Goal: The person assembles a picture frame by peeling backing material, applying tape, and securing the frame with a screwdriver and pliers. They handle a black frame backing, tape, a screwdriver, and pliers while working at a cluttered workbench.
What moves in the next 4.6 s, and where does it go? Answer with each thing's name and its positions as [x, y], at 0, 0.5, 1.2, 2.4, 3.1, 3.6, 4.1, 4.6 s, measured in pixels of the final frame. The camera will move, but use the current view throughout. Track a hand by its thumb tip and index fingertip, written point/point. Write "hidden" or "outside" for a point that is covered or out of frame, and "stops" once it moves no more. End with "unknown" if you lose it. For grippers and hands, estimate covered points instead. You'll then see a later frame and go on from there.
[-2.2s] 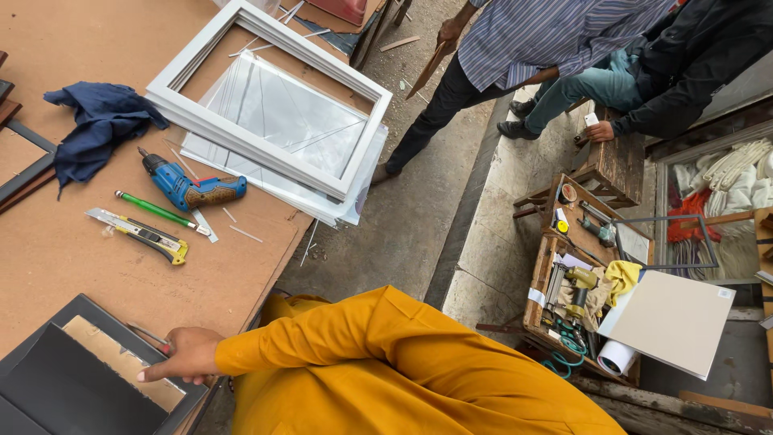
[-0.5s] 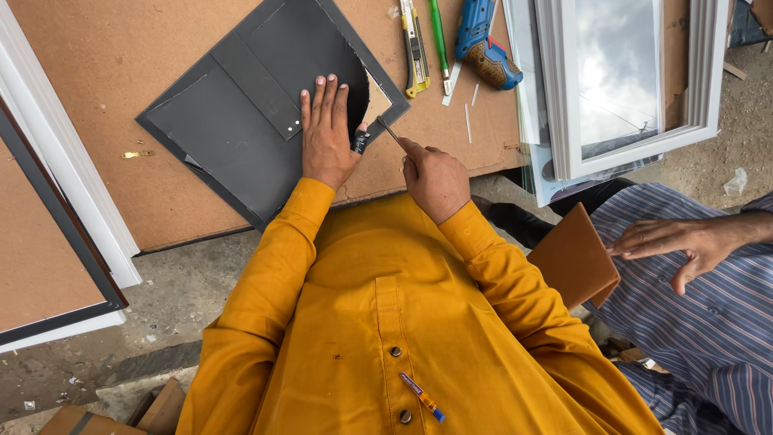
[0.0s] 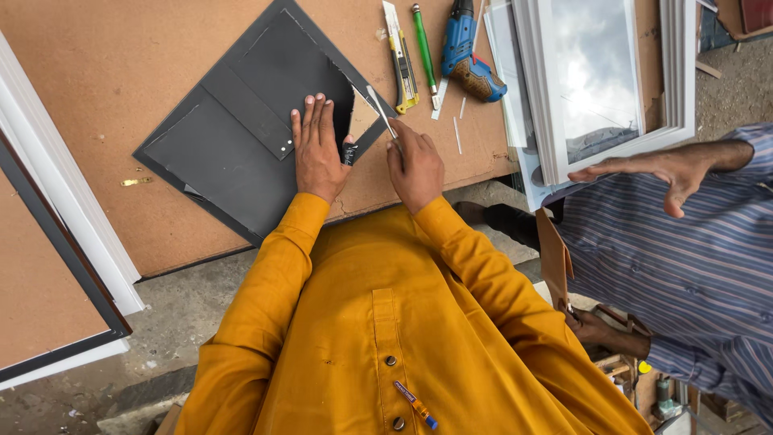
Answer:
black picture frame with backing: [266, 123] [266, 132] [295, 84] [273, 120] [272, 124] [272, 128] [271, 131] [261, 142]
red-handled screwdriver: [391, 130] [365, 114] [365, 114] [406, 152] [389, 158] [388, 150] [391, 170] [361, 184]
left hand: [349, 135]/[325, 103] [327, 139]/[311, 107] [327, 132]/[301, 105] [344, 133]/[324, 103] [350, 136]/[327, 107] [352, 139]/[329, 109] [337, 131]/[332, 111] [322, 127]/[325, 114]
right hand: [390, 146]/[390, 119] [592, 199]/[593, 188] [637, 169]/[619, 136] [408, 178]/[412, 147] [406, 188]/[392, 156] [405, 176]/[390, 147] [404, 194]/[394, 169] [378, 213]/[365, 184]

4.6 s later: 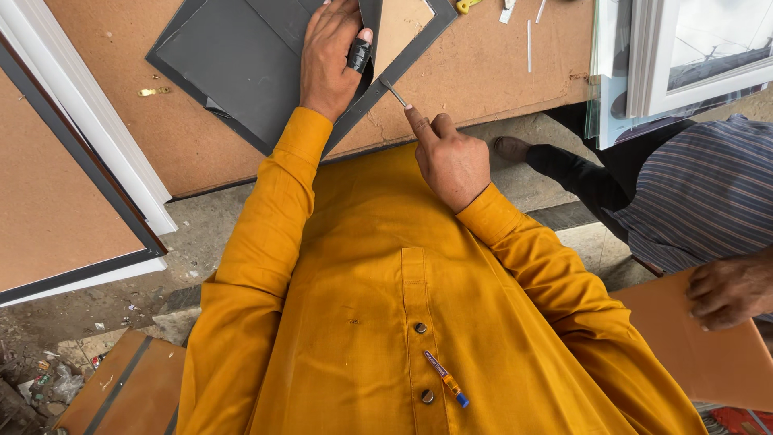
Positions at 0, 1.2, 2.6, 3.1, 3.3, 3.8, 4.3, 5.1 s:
red-handled screwdriver: [407, 106] [409, 118] [371, 136] [377, 140] [373, 128] [350, 162] [338, 167] [348, 177]
left hand: [364, 27]/[367, 10] [349, 24]/[348, 22] [322, 109]/[339, 59] [329, 111]/[343, 68] [328, 105]/[341, 71] [327, 96]/[340, 69] [342, 94]/[348, 63] [337, 98]/[349, 65]
right hand: [423, 142]/[411, 105] [417, 136]/[404, 109] [379, 166]/[371, 136] [371, 158]/[368, 129] [380, 163]/[371, 133] [358, 197]/[344, 170] [344, 202]/[334, 174] [345, 193]/[335, 171]

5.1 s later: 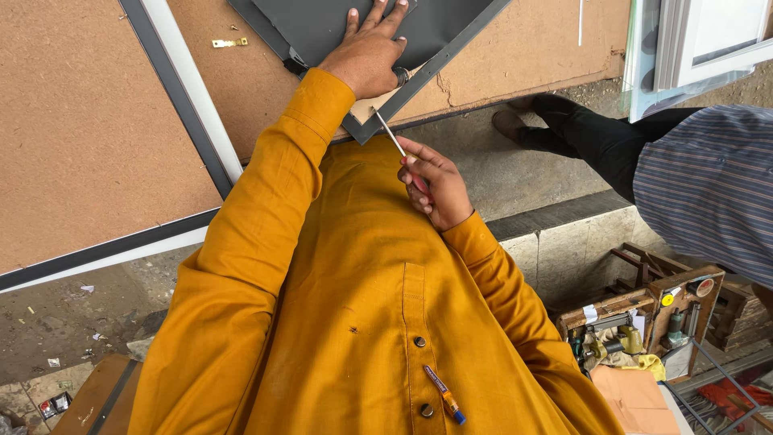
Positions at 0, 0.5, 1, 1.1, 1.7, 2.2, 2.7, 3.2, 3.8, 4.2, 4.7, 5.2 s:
black picture frame with backing: [348, 18] [368, 13] [391, 6] [387, 4] [368, 8] [362, 48] [358, 47] [359, 44] [363, 49] [363, 39] [361, 37] [365, 44]
red-handled screwdriver: [402, 152] [462, 144] [472, 49] [482, 33] outside [476, 91] [473, 99] [480, 103] [437, 116] stops
right hand: [409, 163]/[394, 143] [443, 153]/[448, 148] [449, 71]/[456, 42] [458, 58]/[466, 23] [492, 4]/outside [486, 123]/[484, 87] [473, 123]/[471, 88] [481, 108]/[479, 76] [449, 145]/[442, 112] [433, 148]/[435, 114] [444, 151]/[442, 115] [447, 152]/[441, 115]

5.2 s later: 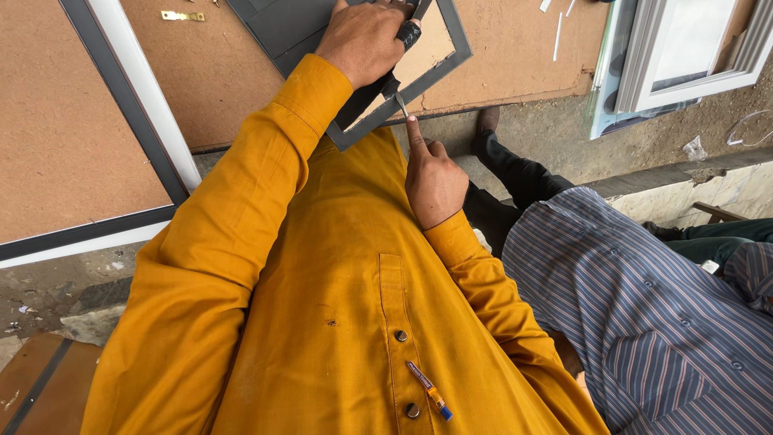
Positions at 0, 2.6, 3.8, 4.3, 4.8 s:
black picture frame with backing: [341, 29] [353, 28] outside outside outside
red-handled screwdriver: [406, 114] [362, 129] [397, 143] outside [501, 116]
left hand: [394, 33]/[401, 23] [416, 25]/[407, 20] [394, 19]/outside outside outside
right hand: [417, 154]/[414, 115] [364, 162]/[369, 124] [382, 155]/[380, 151] outside [485, 116]/[480, 104]

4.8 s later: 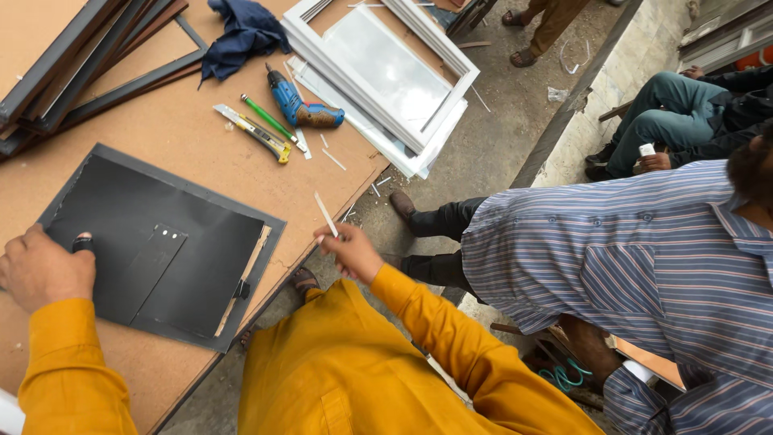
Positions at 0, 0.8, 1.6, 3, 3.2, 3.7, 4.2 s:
black picture frame with backing: [157, 244] [173, 245] [185, 245] [185, 260] [182, 259] [172, 255] [171, 248]
red-handled screwdriver: [335, 231] [282, 286] [284, 187] [300, 255] [295, 249] [312, 255] [315, 259]
left hand: [84, 241]/[34, 231] [78, 220]/[39, 229] [158, 314]/[102, 334] [255, 249]/[246, 241] [257, 248]/[247, 239] [255, 246]/[246, 236] [266, 251]/[243, 229]
right hand: [322, 241]/[317, 236] [269, 293]/[268, 291] [290, 202]/[273, 186] [316, 276]/[302, 248] [319, 271]/[299, 245] [315, 259]/[299, 248] [318, 274]/[306, 245]

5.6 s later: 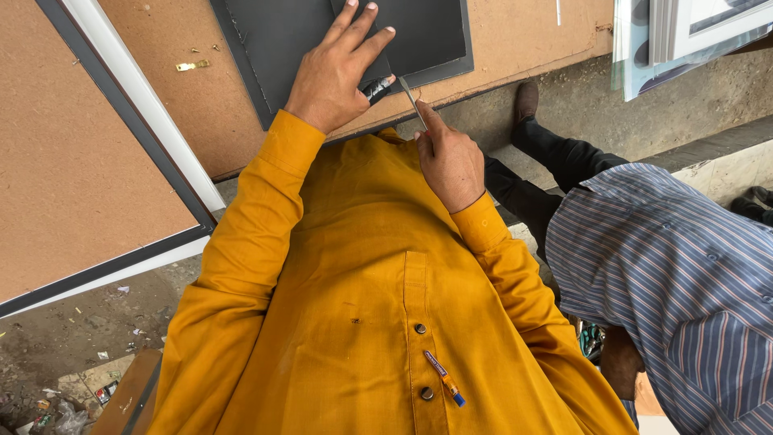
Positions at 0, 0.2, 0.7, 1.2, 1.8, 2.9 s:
black picture frame with backing: [338, 24] [338, 30] [339, 36] [341, 37] [342, 42] outside
left hand: [388, 83]/[386, 34] [388, 83]/[383, 24] [384, 85]/[383, 47] [367, 72]/[384, 51] [376, 91]/[386, 65] [373, 95]/[383, 57]
right hand: [420, 136]/[421, 100] [414, 135]/[414, 100] [412, 127]/[412, 86] [412, 129]/[414, 95] [394, 132]/[407, 94] [403, 119]/[403, 87]

